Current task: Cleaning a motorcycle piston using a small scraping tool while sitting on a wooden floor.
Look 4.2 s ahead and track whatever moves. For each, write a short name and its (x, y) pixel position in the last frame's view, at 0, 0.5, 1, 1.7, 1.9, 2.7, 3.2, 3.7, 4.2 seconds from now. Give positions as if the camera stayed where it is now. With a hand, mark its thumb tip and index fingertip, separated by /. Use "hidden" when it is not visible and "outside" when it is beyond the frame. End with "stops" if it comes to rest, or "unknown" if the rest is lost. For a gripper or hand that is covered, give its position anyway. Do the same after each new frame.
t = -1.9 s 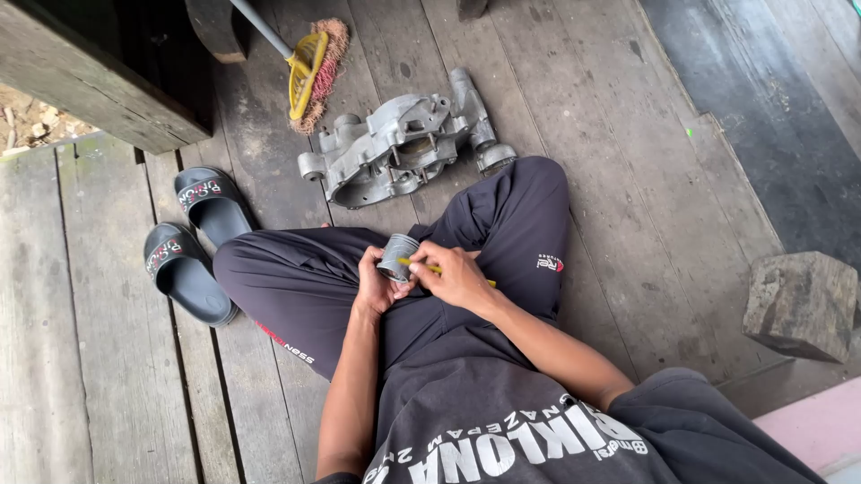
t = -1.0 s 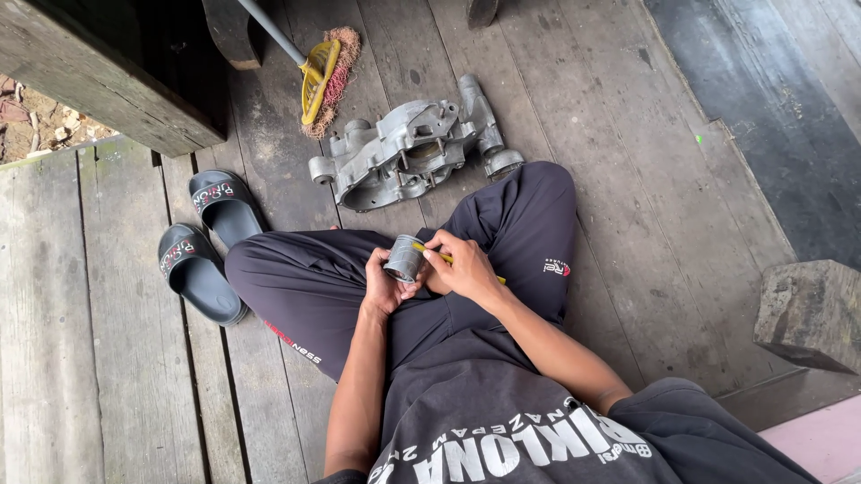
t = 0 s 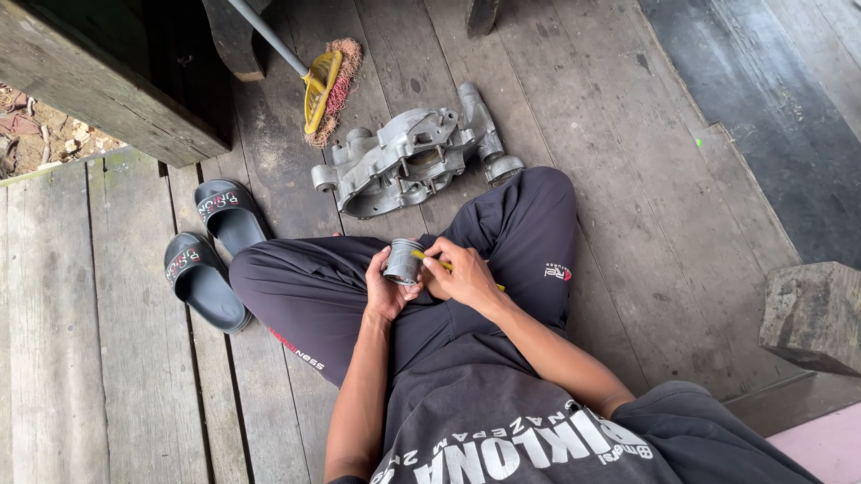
yellow scraping tool: (448, 266) (450, 265) (455, 263) (442, 278) (442, 283) (446, 286) (449, 268) (445, 268) (442, 261)
left hand: (383, 240)/(417, 253) (386, 244)/(418, 248) (396, 253)/(404, 228) (393, 248)/(416, 239) (388, 241)/(422, 243) (392, 242)/(419, 247) (392, 243)/(421, 250) (394, 243)/(424, 251) (392, 242)/(419, 246)
right hand: (429, 264)/(426, 256) (431, 262)/(430, 256) (438, 259)/(435, 253) (419, 280)/(416, 276) (419, 284)/(416, 284) (422, 287)/(419, 287) (426, 268)/(425, 263) (423, 268)/(418, 264) (420, 261)/(419, 255)

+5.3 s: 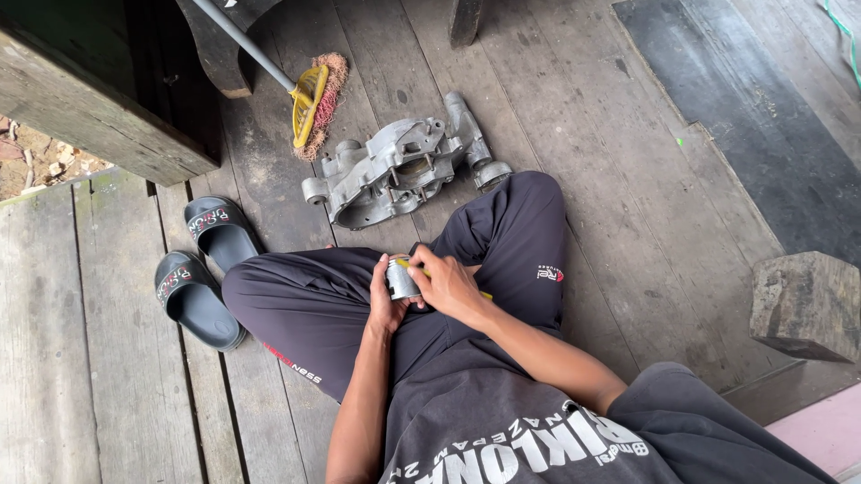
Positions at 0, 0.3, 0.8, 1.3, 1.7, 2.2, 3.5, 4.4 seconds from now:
yellow scraping tool: (433, 276) (438, 282) (447, 267) (449, 278) (443, 290) (448, 274) (442, 283) (445, 270)
left hand: (382, 252)/(406, 254) (377, 252)/(405, 255) (384, 267)/(410, 260) (386, 271)/(406, 256) (385, 268)/(405, 255) (387, 265)/(407, 259) (384, 265)/(409, 274) (385, 263)/(416, 272)
right hand: (414, 272)/(412, 266) (418, 281)/(417, 277) (430, 264)/(426, 259) (426, 276)/(423, 269) (420, 290)/(417, 287) (427, 273)/(425, 266) (419, 285)/(418, 282) (425, 268)/(425, 264)

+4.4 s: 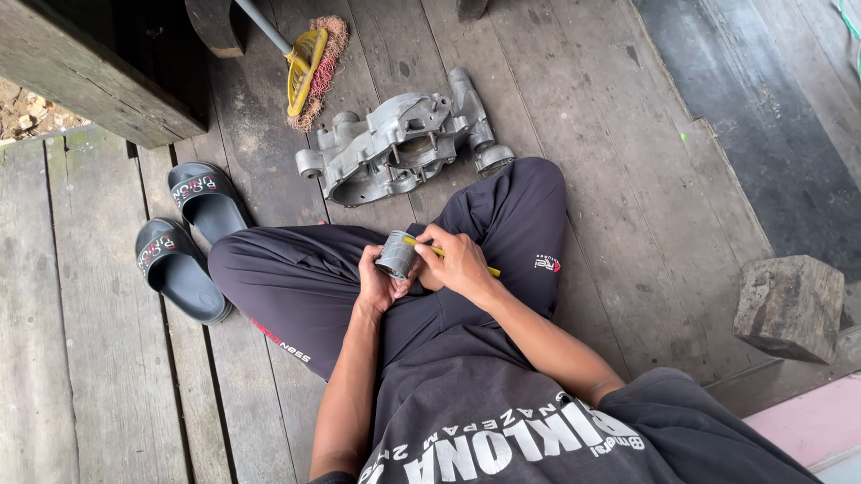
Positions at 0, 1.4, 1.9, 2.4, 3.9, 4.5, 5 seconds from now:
yellow scraping tool: (443, 253) (437, 273) stops
right hand: (423, 249)/(422, 245) (415, 272)/(414, 270) (413, 272)/(413, 269) (414, 271)/(412, 267) (414, 267)/(412, 264) stops

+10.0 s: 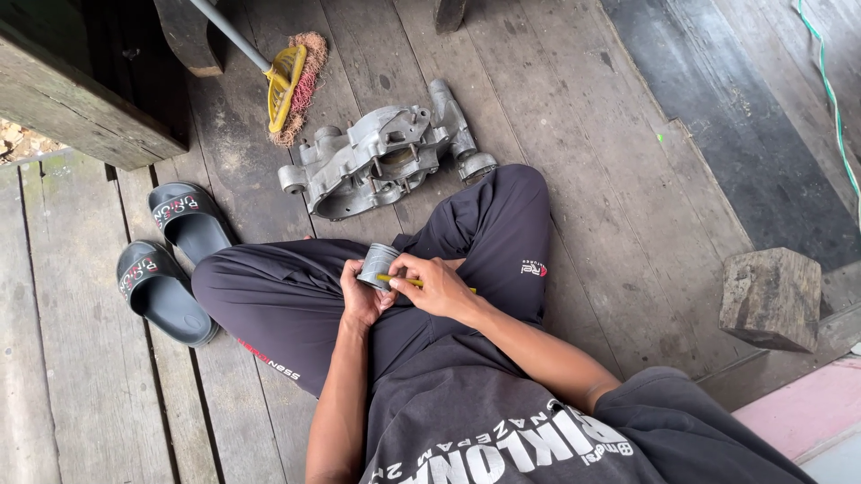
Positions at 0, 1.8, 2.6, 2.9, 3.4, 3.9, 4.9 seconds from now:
silver metal piston: (378, 266) (393, 266) (400, 270) (393, 269) (400, 259) (398, 259) (400, 270)
yellow scraping tool: (418, 282) hidden hidden hidden (477, 208) (433, 282) (446, 275)
left hand: (360, 257)/(391, 263) (372, 256)/(402, 266) (381, 258)/(413, 269) (373, 260)/(407, 267) (378, 257)/(410, 252) (383, 254)/(404, 241) (384, 263)/(411, 254)

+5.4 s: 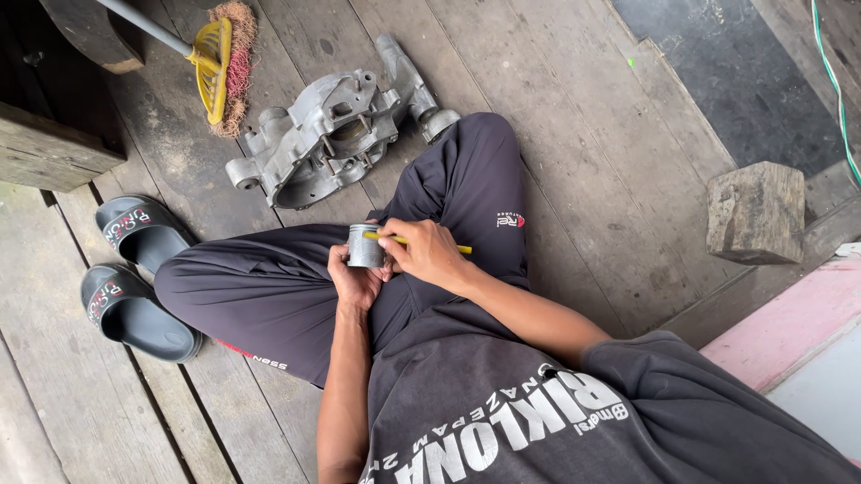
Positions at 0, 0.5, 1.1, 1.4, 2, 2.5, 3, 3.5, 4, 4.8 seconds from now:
yellow scraping tool: (409, 241) (407, 245) (406, 241) (401, 247) (401, 262) outside outside outside outside (400, 250)
left hand: (345, 244)/(375, 227) (337, 243)/(368, 233) (341, 243)/(366, 230) (339, 243)/(361, 229) (345, 247)/(361, 232) (336, 251)/(357, 224) (339, 246)/(367, 227) (336, 251)/(364, 225) (334, 246)/(364, 227) (333, 247)/(358, 232)
right hand: (385, 242)/(387, 243) (383, 249)/(383, 248) (384, 242)/(383, 242) (379, 250)/(377, 248) (383, 262)/(379, 255) (453, 451)/(441, 465) (399, 423)/(401, 438) (456, 234)/(464, 240) (450, 463)/outside (380, 252)/(374, 243)

